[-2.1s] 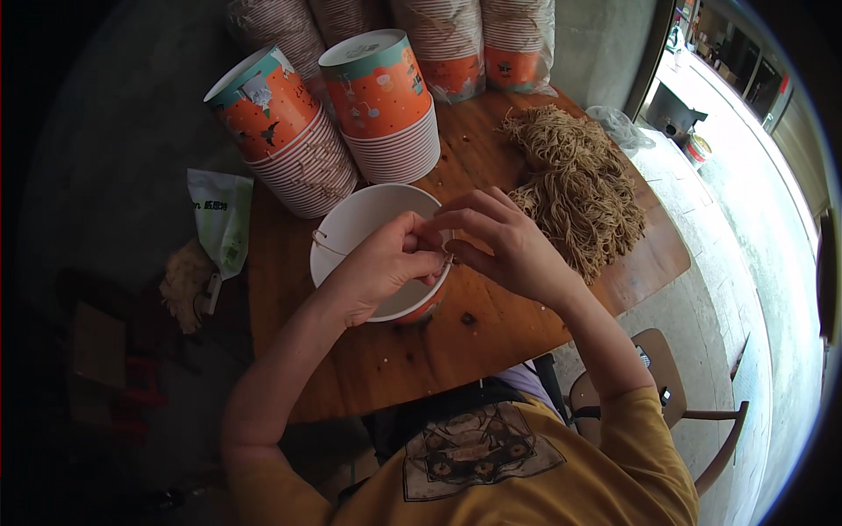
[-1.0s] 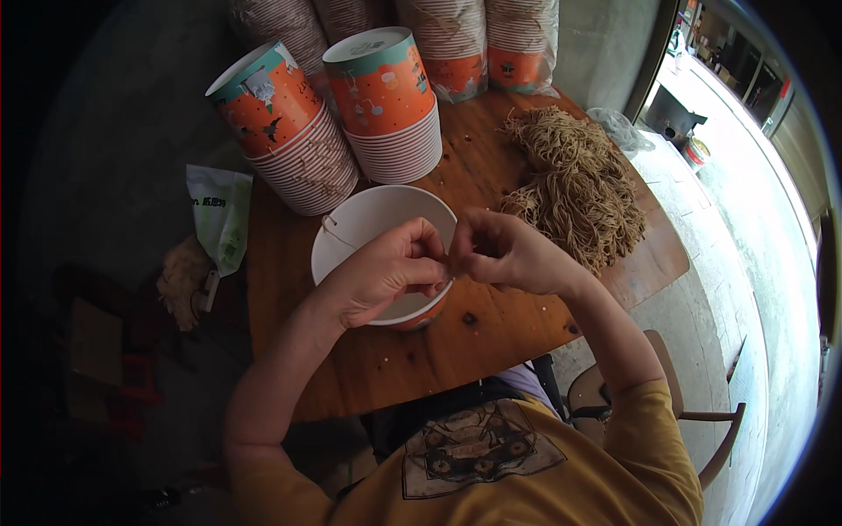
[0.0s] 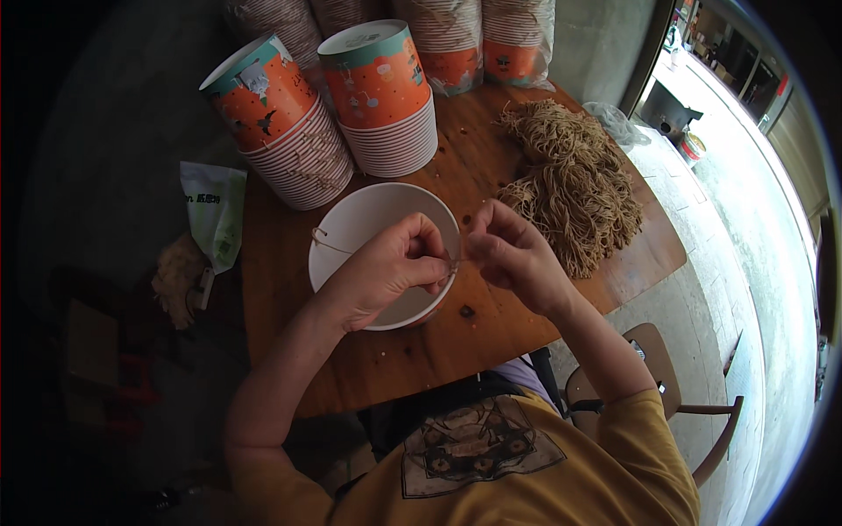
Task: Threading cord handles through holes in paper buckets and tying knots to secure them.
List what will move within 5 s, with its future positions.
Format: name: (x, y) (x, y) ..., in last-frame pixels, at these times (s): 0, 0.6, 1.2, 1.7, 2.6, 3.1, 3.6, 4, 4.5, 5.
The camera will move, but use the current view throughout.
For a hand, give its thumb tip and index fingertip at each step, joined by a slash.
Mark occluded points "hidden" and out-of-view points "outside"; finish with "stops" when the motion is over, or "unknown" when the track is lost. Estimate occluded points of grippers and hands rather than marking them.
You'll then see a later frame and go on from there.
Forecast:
orange and teal paper bucket: (383, 256) (384, 256) (384, 255) (389, 248) (402, 245) stops
tan cord handle: (350, 252) (366, 245) (368, 242) (367, 234) (383, 233) (379, 234) (378, 236) (374, 238) (384, 237) (376, 238)
left hand: (447, 268)/(439, 255) (443, 276)/(439, 253) (438, 279)/(440, 233) (430, 272)/(432, 256) (451, 268)/(444, 252) (447, 271)/(445, 238) (445, 270)/(444, 239) (448, 264)/(445, 242) stops
right hand: (472, 245)/(479, 244) (455, 269)/(463, 258) (457, 273)/(463, 265) (455, 270)/(463, 263) (465, 278)/(473, 263) (461, 280)/(468, 266) (459, 270)/(466, 266) (461, 274)/(470, 263) (464, 274)/(475, 263) (477, 267)/(469, 265)

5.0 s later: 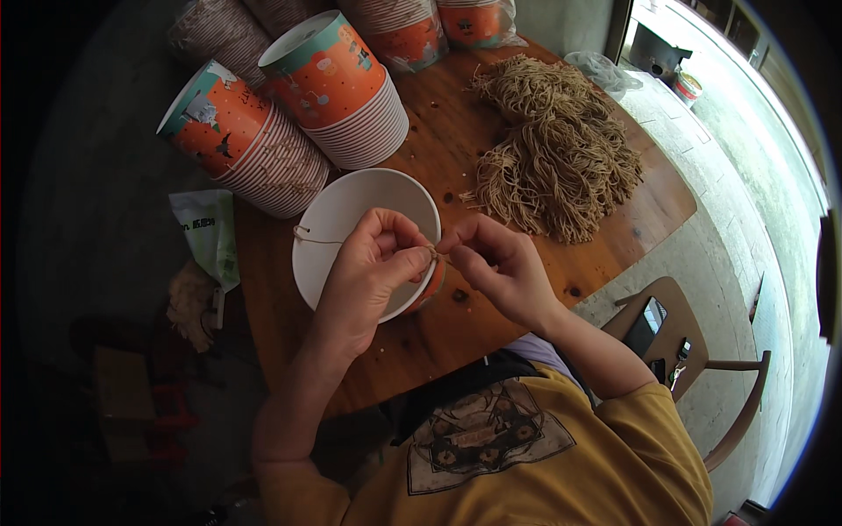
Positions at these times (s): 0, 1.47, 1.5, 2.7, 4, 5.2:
tan cord handle: (341, 242) (351, 237) (351, 236) (357, 235) (353, 236) (347, 242)
left hand: (424, 250)/(414, 233) (430, 255)/(416, 237) (429, 254)/(415, 237) (432, 259)/(420, 233) (424, 243)/(417, 238) (416, 275)/(421, 246)

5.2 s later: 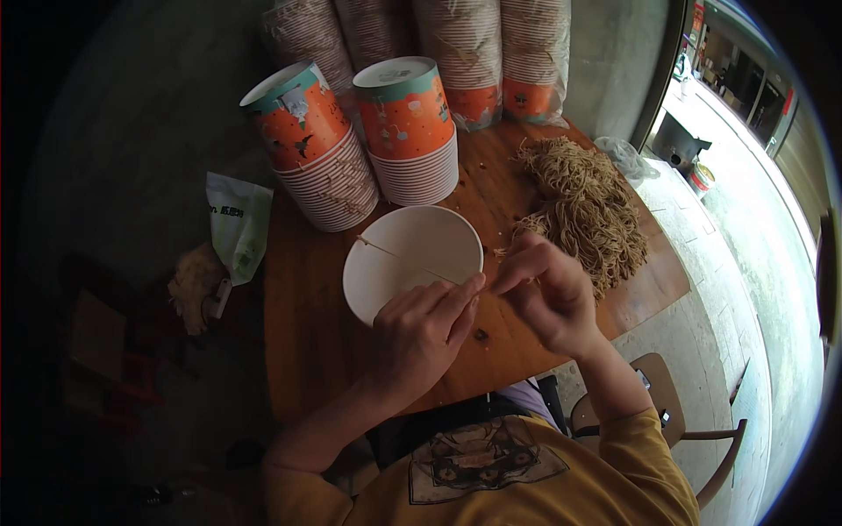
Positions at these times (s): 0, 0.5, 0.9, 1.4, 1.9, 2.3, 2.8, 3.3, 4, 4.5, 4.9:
orange and teal paper bucket: (412, 267) (301, 174) (245, 95) (273, 93) (295, 108) (289, 103) stops
orange and teal paper bucket: (403, 109) (403, 109) (403, 109) (403, 109) (403, 109) (403, 109) (403, 109) (401, 109) (408, 33) (423, 241) (420, 243)
tan cord handle: (412, 263) (343, 178) (304, 129) hidden hidden hidden hidden hidden hidden hidden hidden
left hand: (462, 304)/(475, 280) (237, 78)/(251, 69) (178, 128)/(194, 110) (245, 455)/(238, 452) (330, 424)/(333, 419) (367, 432)/(374, 429) (377, 468)/(383, 468) (336, 117)/(356, 120) (336, 51)/(343, 35) (416, 264)/(415, 233) (432, 279)/(438, 244)
right hand: (509, 286)/(502, 281) (372, 206)/(362, 111) (285, 9)/(288, 8) (311, 24)/(323, 22) (260, 59)/(292, 58) (402, 125)/(402, 116) (529, 237)/(540, 235) (405, 109)/(428, 69) (477, 42)/(486, 13) (534, 257)/(539, 249) (490, 317)/(485, 310)

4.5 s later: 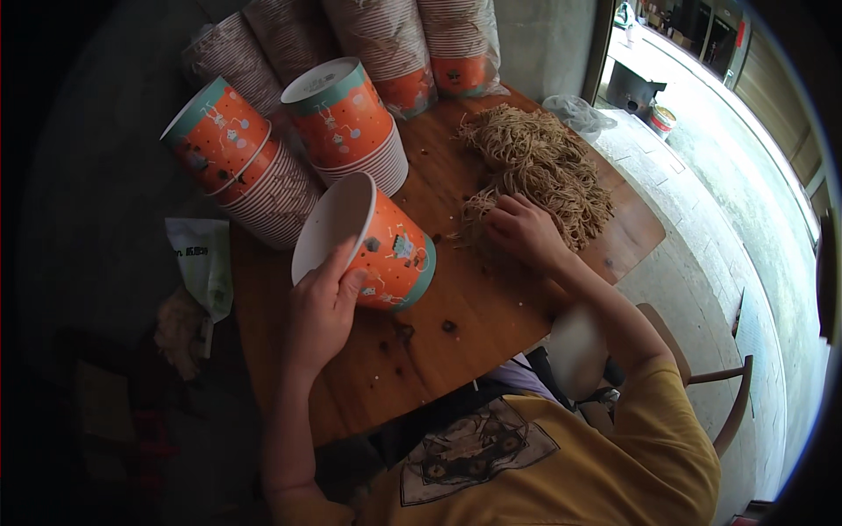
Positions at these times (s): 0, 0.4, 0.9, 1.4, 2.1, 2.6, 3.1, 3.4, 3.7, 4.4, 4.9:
tan cord handle: hidden (447, 259) (486, 286) (493, 310) (421, 281) (425, 279) (429, 280) (431, 282) (433, 281) (427, 235) (423, 239)
left hand: (362, 270)/(356, 238) (382, 281)/(380, 244) (417, 332)/(405, 271) (406, 356)/(406, 346) (384, 287)/(389, 263) (382, 284)/(389, 248) (383, 290)/(397, 249) (396, 288)/(403, 256) (410, 275)/(410, 275) (417, 221)/(423, 228) (410, 221)/(414, 217)
right hand: (492, 233)/(496, 224) (440, 311)/(435, 304) (440, 338)/(432, 330) (426, 353)/(415, 327) (429, 283)/(434, 282) (417, 279)/(426, 275) (420, 280)/(430, 275) (419, 282)/(429, 278) (426, 285)/(435, 282) (428, 246)/(436, 228) (426, 226)/(414, 213)

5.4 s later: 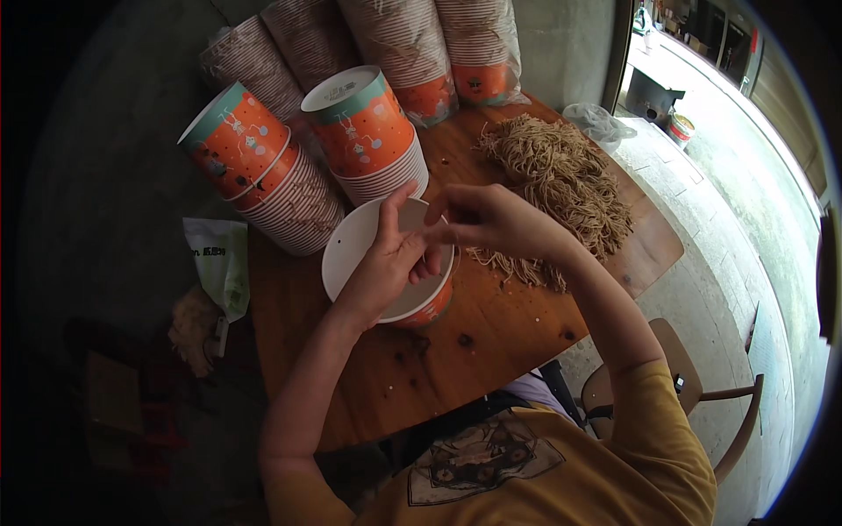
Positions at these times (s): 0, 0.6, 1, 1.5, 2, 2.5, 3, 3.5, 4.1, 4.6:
left hand: (424, 231)/(421, 199) (438, 250)/(440, 239) (444, 250)/(450, 256) (443, 246)/(449, 245) (444, 265)/(438, 239) (444, 258)/(435, 231) (444, 264)/(439, 233) (445, 265)/(442, 255) (437, 256)/(437, 246) (445, 259)/(442, 252)
right hand: (443, 232)/(443, 224) (442, 231)/(445, 225) (435, 219)/(437, 209) (448, 276)/(456, 266) (465, 256)/(467, 244) (457, 266)/(464, 254) (460, 265)/(465, 256) (461, 262)/(469, 257) stops

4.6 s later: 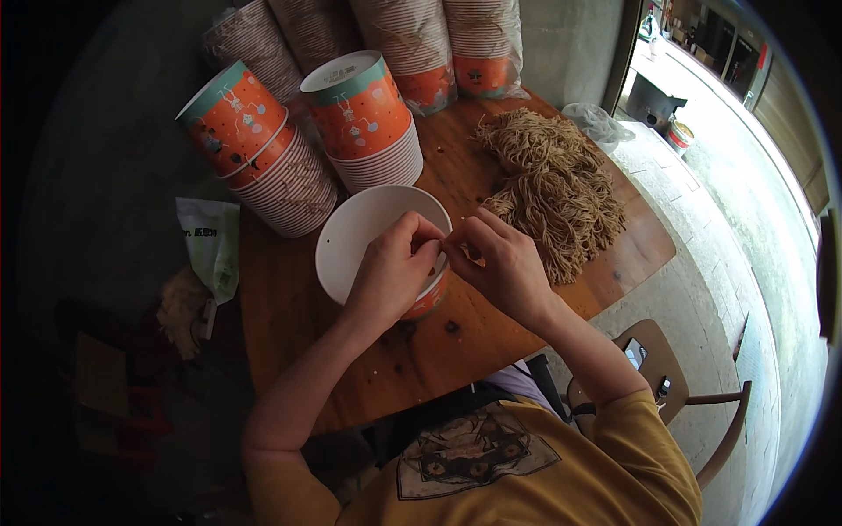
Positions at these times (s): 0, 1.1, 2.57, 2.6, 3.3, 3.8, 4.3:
orange and teal paper bucket: (384, 251) (394, 248) (412, 237) stops
tan cord handle: (443, 245) (455, 243) (447, 258) (447, 258) (457, 283) (468, 291) (440, 295)
left hand: (435, 244)/(434, 237) (456, 242)/(454, 224) (447, 278)/(448, 260) (448, 280)/(448, 264) (445, 290)/(450, 273) (446, 287)/(451, 263) (425, 290)/(431, 272)
right hand: (452, 250)/(462, 245) (472, 249)/(468, 241) (464, 257)/(458, 249) (462, 259)/(456, 251) (458, 299)/(467, 273) (474, 278)/(474, 271) (471, 312)/(455, 312)

